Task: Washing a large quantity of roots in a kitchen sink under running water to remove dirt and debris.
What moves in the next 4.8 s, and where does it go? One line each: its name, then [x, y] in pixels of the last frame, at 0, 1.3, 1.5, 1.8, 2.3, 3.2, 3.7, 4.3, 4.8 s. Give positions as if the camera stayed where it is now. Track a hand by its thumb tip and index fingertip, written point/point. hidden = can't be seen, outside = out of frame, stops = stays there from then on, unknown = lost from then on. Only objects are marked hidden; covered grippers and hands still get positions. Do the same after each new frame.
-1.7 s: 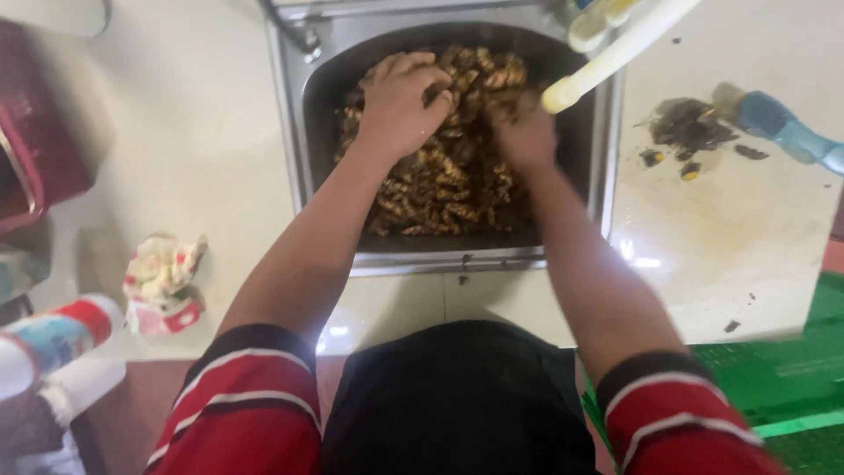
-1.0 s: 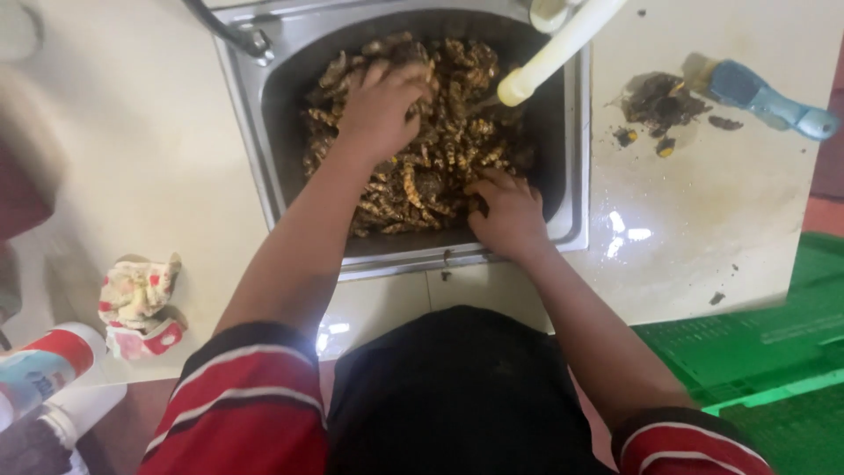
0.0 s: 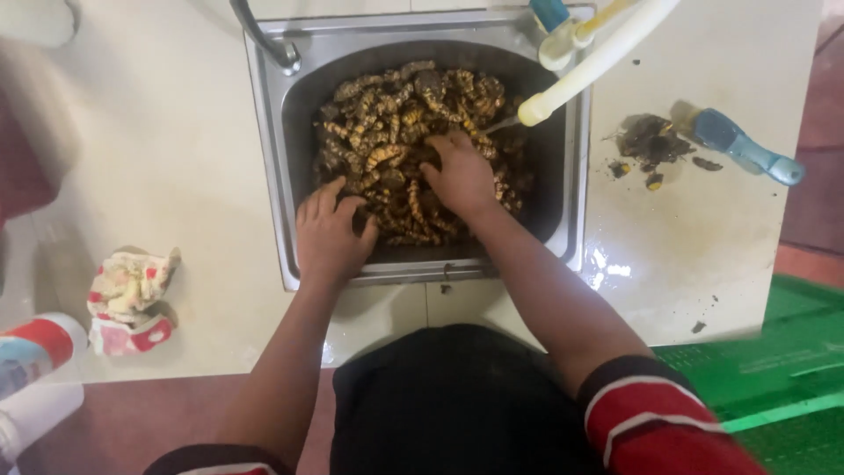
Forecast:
left hand: [371, 217]/[360, 201] [463, 167]/[454, 146] [445, 196]/[433, 180] [409, 212]/[391, 200] [396, 234]/[383, 222] stops
right hand: [424, 160]/[429, 136] [491, 134]/[492, 129] [471, 104]/[483, 84] [449, 155]/[448, 130] [468, 135]/[460, 118] [472, 137]/[456, 136] [461, 159]/[451, 154] [476, 120]/[479, 136] [501, 139]/[515, 134]

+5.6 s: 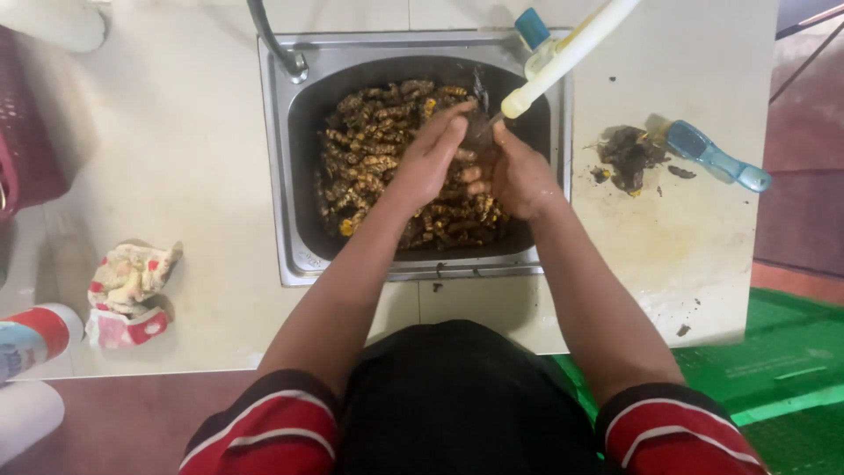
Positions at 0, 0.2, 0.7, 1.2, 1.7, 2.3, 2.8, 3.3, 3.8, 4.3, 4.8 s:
dark muddy root piece: [477, 132] [481, 132] [487, 126] [491, 115] hidden hidden hidden hidden hidden hidden hidden
left hand: [458, 122]/[467, 106] [472, 99]/[472, 100] [529, 124]/[507, 121] [492, 109]/[504, 109] [387, 139]/[394, 134] [330, 178]/[322, 168] [341, 182]/[329, 172] [341, 179]/[328, 169] [346, 186]/[331, 175] [341, 183]/[328, 174] [339, 179]/[326, 177]
right hand: [493, 121]/[469, 125] [479, 122]/[479, 142] [497, 152]/[486, 158] [484, 155]/[474, 153] [403, 198]/[412, 169] [491, 106]/[500, 115] [436, 123]/[455, 116] [452, 152]/[461, 148] [421, 85]/[433, 96] [405, 194]/[414, 159] [428, 202]/[428, 181]

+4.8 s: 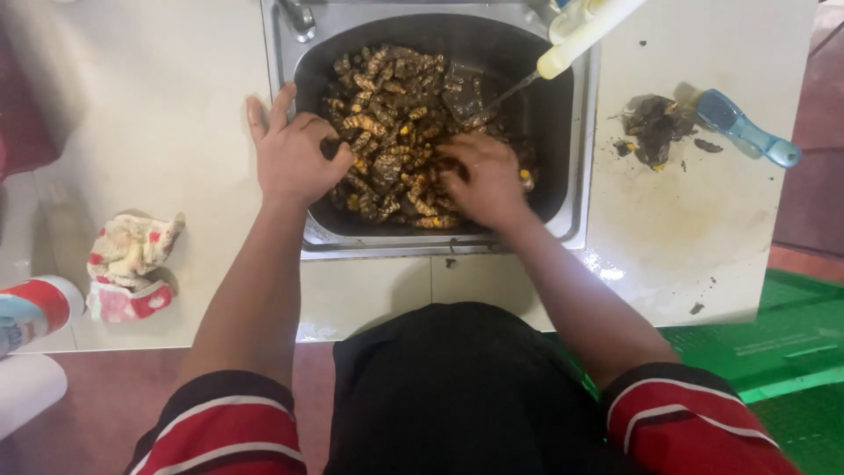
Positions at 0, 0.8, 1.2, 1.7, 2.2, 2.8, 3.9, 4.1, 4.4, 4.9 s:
pile of turmeric roots: [406, 137] [415, 138] [415, 138] [415, 138] [415, 138] [412, 137] [427, 134] [424, 138] [426, 136] [427, 132]
handful of muddy roots: hidden hidden hidden hidden hidden hidden hidden hidden [467, 93] [524, 103]
left hand: [348, 147]/[334, 146] [348, 145]/[333, 147] [347, 145]/[333, 145] [346, 145]/[332, 148] [347, 144]/[333, 147] [342, 146]/[330, 136] [460, 109]/[449, 115] [477, 131]/[442, 124] [459, 86]/[439, 85] [530, 77]/[531, 91]
right hand: [441, 174]/[441, 151] [506, 88]/[496, 69] [548, 65]/[529, 84] [508, 70]/[484, 76] [487, 92]/[483, 83] [439, 120]/[448, 101] [495, 132]/[495, 121] [464, 103]/[476, 116] [460, 111]/[463, 110] [516, 116]/[516, 139]

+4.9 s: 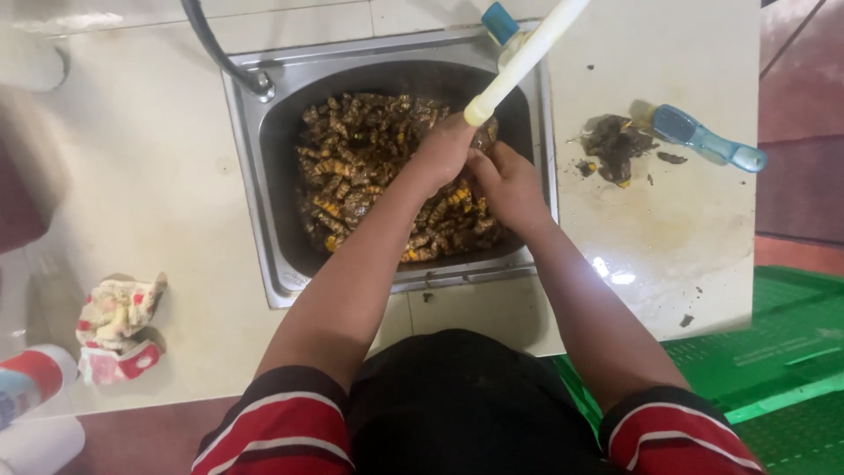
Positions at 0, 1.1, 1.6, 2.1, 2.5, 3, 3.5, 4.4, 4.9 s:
handful of muddy roots: [477, 137] [447, 140] [436, 141] [421, 136] [436, 131] [457, 131] [453, 139] stops
left hand: [476, 115]/[485, 124] [447, 91]/[443, 117] [425, 90]/[425, 103] [393, 95]/[398, 114] [426, 93]/[421, 100] [451, 96]/[455, 123] [456, 88]/[463, 104] [455, 108]/[459, 117] [447, 112]/[455, 130]
right hand: [470, 151]/[475, 171] [473, 165]/[461, 146] [483, 135]/[458, 134] [454, 97]/[435, 137] [437, 135]/[447, 133] [454, 144]/[457, 154] [455, 160]/[460, 131] [465, 126]/[454, 137] [463, 125]/[448, 150]

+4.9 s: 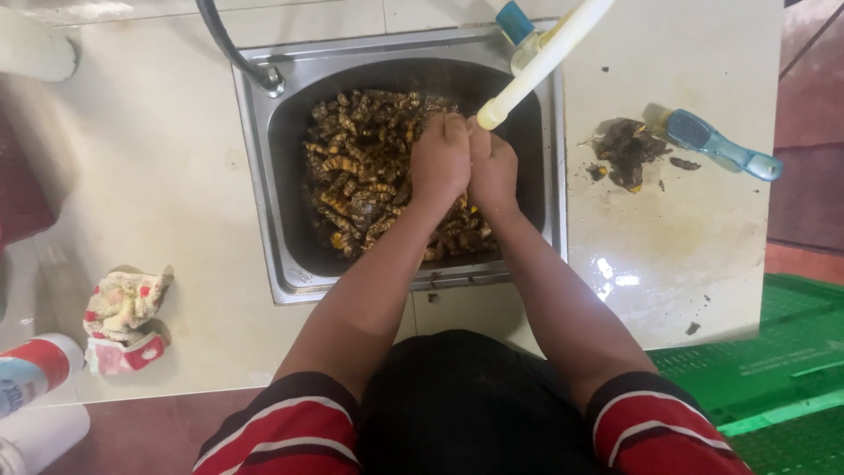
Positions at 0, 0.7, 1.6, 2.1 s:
pile of turmeric roots: [388, 172] [388, 172] [396, 170] [413, 169]
left hand: [459, 114]/[466, 131] [459, 122]/[463, 145] [489, 143]/[484, 142] [435, 205]/[441, 195]
right hand: [474, 126]/[458, 151] [461, 147]/[465, 164] [418, 204]/[428, 197] [424, 255]/[407, 242]

